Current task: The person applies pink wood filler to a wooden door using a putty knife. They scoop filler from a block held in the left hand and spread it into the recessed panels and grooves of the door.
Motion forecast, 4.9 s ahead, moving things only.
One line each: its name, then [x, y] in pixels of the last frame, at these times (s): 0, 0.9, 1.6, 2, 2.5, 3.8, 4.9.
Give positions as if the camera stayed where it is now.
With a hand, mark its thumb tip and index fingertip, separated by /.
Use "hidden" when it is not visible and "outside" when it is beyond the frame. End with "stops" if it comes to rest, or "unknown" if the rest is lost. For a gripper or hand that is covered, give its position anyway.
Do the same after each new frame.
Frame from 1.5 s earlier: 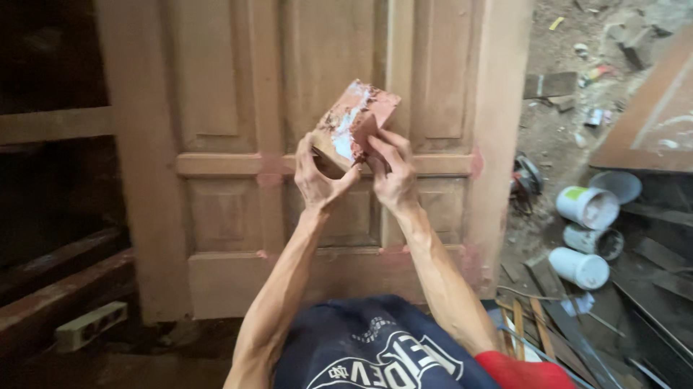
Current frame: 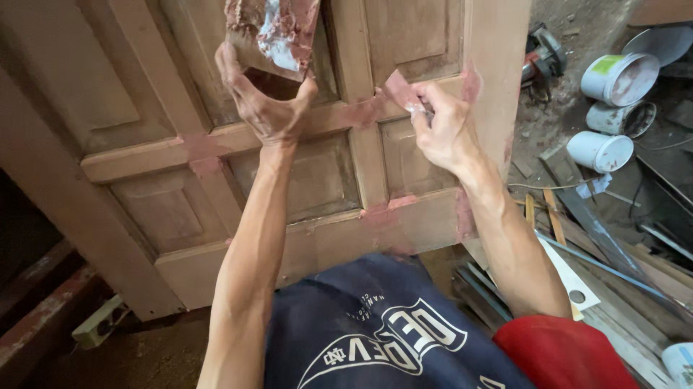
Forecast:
wooden block with pink and white filler: [274, 22] [274, 22] [274, 17] [275, 9] [305, 21] [300, 30] [297, 35]
putty knife: [403, 92] [374, 127] [371, 136] [338, 116] [336, 108] [411, 74] [363, 115]
left hand: [304, 76]/[226, 45] [304, 76]/[225, 46] [304, 72]/[225, 43] [301, 76]/[221, 45] [310, 91]/[239, 44] stops
right hand: [416, 105]/[412, 89] [385, 125]/[385, 73] [392, 141]/[386, 90] [358, 122]/[348, 47] [359, 114]/[339, 38] [422, 75]/[420, 69] [367, 141]/[367, 121]

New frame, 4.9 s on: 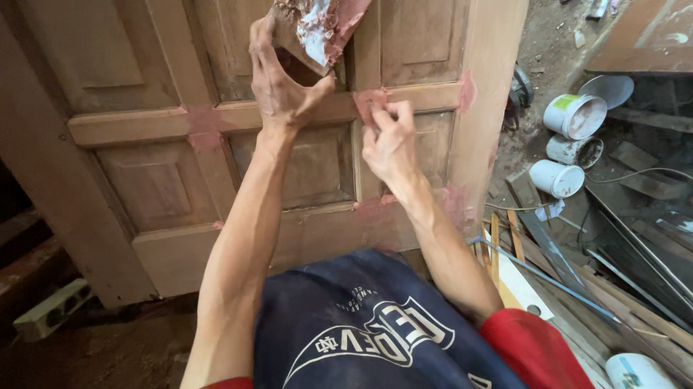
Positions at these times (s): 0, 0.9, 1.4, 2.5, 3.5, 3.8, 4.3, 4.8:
wooden block with pink and white filler: [321, 19] [288, 45] [283, 45] [291, 43] stops
putty knife: [370, 106] [370, 123] [322, 59] [385, 119] [374, 103] [374, 104] [373, 123] [361, 127]
left hand: [325, 74]/[268, 17] [300, 110]/[216, 57] [288, 110]/[215, 57] [291, 108]/[220, 54] stops
right hand: [372, 131]/[373, 112] [371, 142]/[374, 124] [361, 70]/[334, 64] [380, 143]/[385, 118] [374, 132]/[370, 113] [373, 129]/[370, 109] [369, 146]/[368, 123] [361, 144]/[358, 121]

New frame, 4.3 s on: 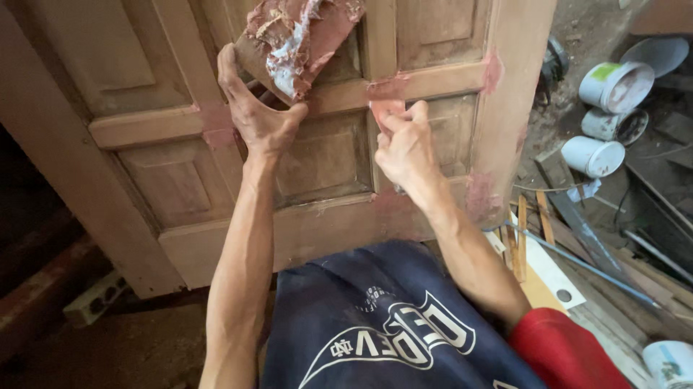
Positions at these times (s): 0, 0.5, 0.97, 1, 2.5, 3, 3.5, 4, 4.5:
putty knife: [387, 113] [374, 119] [389, 100] [387, 100] [419, 67] [414, 65] [423, 59] [419, 67] [418, 62]
right hand: [384, 137]/[382, 114] [375, 136]/[371, 112] [386, 130]/[380, 104] [386, 128]/[383, 101] [434, 69]/[432, 56] [428, 67]/[428, 54] [435, 62]/[438, 52] stops

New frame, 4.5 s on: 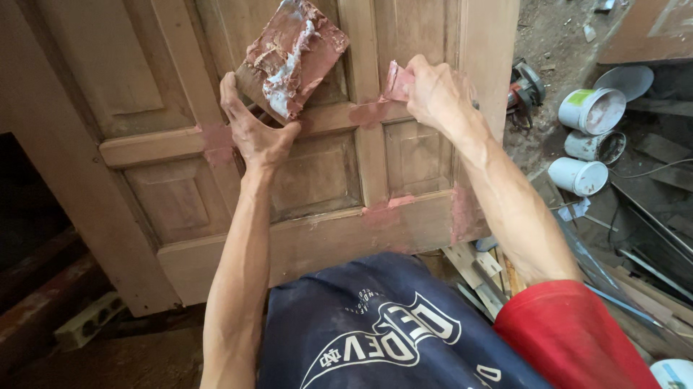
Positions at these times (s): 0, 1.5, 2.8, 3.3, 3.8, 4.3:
wooden block with pink and white filler: [292, 59] [129, 267] [161, 367] [136, 377] [175, 337] [190, 319]
putty knife: [400, 83] [264, 213] [151, 308] [180, 309] [194, 349] [208, 318]
left hand: [295, 119]/[228, 75] [179, 290]/[109, 316] [202, 371]/outside [178, 381]/outside [219, 346]/[162, 373] [189, 351]/[186, 334]
right hand: [412, 85]/[414, 73] [285, 230]/[276, 212] [168, 309]/[149, 312] [201, 313]/[189, 308] [214, 346]/[198, 349] [230, 319]/[213, 315]

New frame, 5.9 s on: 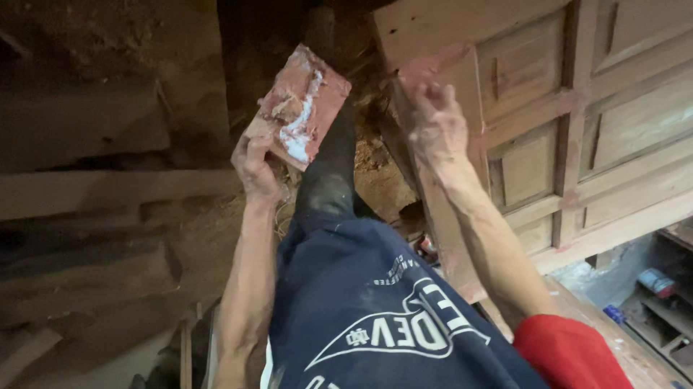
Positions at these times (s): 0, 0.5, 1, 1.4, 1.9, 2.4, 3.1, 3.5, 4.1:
wooden block with pink and white filler: [301, 107] [301, 117] [315, 131] [318, 121] [316, 106] [306, 97] [299, 88] [300, 89] [306, 94]
putty knife: [416, 78] [420, 76] [451, 75] [453, 52] [431, 31] [419, 48] [428, 12] [405, 52] [477, 39]
left hand: [263, 139]/[266, 121] [261, 146]/[266, 126] [268, 149]/[291, 114] [268, 131]/[293, 98] [265, 117]/[288, 86] [256, 113]/[273, 106] [245, 102]/[269, 69] [248, 105]/[273, 73] [255, 105]/[278, 71]
right hand: [420, 115]/[417, 82] [441, 115]/[423, 84] [463, 106]/[450, 77] [463, 94]/[448, 54] [426, 79]/[426, 43] [433, 73]/[414, 39] [434, 43]/[421, 17] [402, 77]/[398, 52] [478, 78]/[473, 40]

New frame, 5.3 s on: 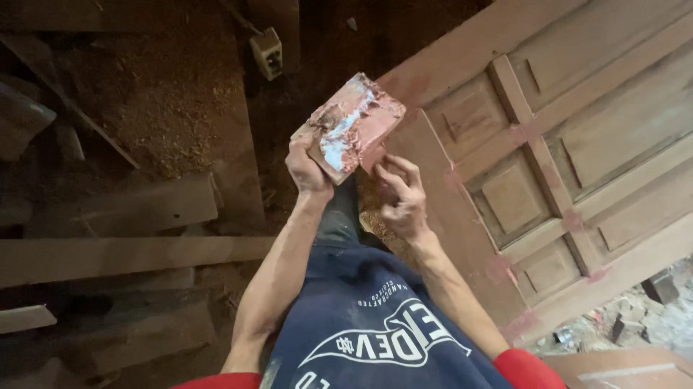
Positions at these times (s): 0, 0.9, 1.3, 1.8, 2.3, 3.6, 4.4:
wooden block with pink and white filler: [349, 128] [356, 141] [316, 147] [303, 181] [295, 187] [260, 199] [264, 202]
putty knife: [372, 159] [398, 166] [408, 143] [369, 140] [376, 134] [354, 165] [313, 151]
left hand: [305, 139]/[315, 130] [314, 144]/[323, 140] [282, 166]/[292, 160] [277, 204]/[283, 204] [273, 212]/[280, 212] [227, 217]/[239, 195] [232, 222]/[247, 195]
right hand: [387, 192]/[377, 165] [429, 196]/[405, 170] [418, 163]/[410, 145] [397, 146]/[375, 138] [411, 147]/[387, 134] [342, 162]/[363, 162] [307, 166]/[315, 156]

